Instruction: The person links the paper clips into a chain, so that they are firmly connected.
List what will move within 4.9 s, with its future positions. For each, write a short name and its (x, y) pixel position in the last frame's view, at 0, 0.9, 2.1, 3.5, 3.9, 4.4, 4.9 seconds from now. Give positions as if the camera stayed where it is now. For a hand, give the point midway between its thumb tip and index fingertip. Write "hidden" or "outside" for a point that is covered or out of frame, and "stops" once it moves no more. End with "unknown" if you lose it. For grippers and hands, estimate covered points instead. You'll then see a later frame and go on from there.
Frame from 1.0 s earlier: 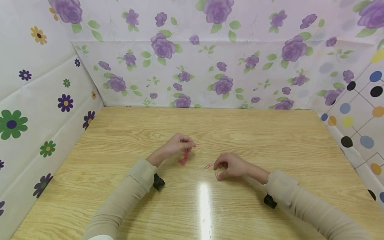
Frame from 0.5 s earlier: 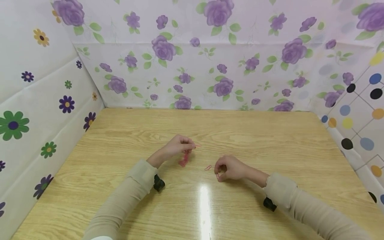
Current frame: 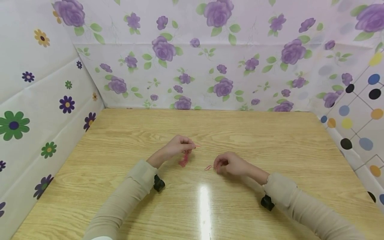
pink paper clip: (216, 170) (216, 156) (212, 151) (204, 149) (204, 149) (205, 146) (205, 145)
right hand: (213, 168) (212, 154) (210, 149) (203, 149) (204, 149) (206, 146) (205, 144)

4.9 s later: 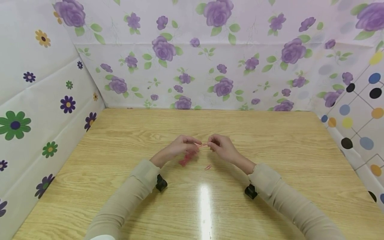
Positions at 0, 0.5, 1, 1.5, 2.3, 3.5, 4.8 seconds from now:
pink paper clip chain: (189, 157) (190, 157) (189, 159) (193, 163) (195, 164) (198, 165) (203, 167)
pink paper clip: (208, 167) (208, 167) (208, 167) (207, 168) (210, 167) (212, 158) (217, 158)
left hand: (197, 144) (199, 145) (194, 150) (195, 158) (196, 160) (201, 159) (206, 162)
right hand: (205, 144) (204, 143) (208, 157) (204, 168) (207, 165) (213, 158) (217, 156)

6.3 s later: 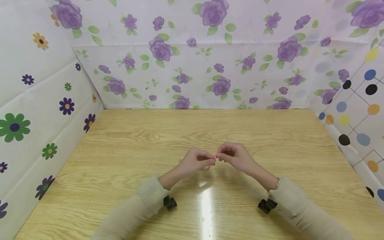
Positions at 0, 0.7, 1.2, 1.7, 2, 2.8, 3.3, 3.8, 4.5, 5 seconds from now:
pink paper clip chain: (208, 167) (188, 163) (191, 169) (195, 166) (204, 169) (211, 171) (212, 171) (214, 170) stops
left hand: (212, 161) (200, 184) (199, 188) (196, 179) (195, 164) (199, 158) (201, 156) (203, 155) (205, 153) (205, 153)
right hand: (215, 154) (191, 154) (182, 160) (192, 152) (202, 148) (213, 149) (215, 151) (216, 149) (216, 145) (214, 148)

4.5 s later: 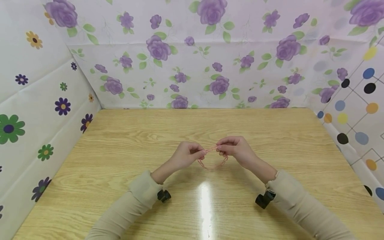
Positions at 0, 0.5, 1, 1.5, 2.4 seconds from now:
left hand: (204, 153) (204, 153) (203, 153) (201, 151) (199, 147)
right hand: (214, 145) (212, 148) (210, 152) (214, 152) (217, 148)

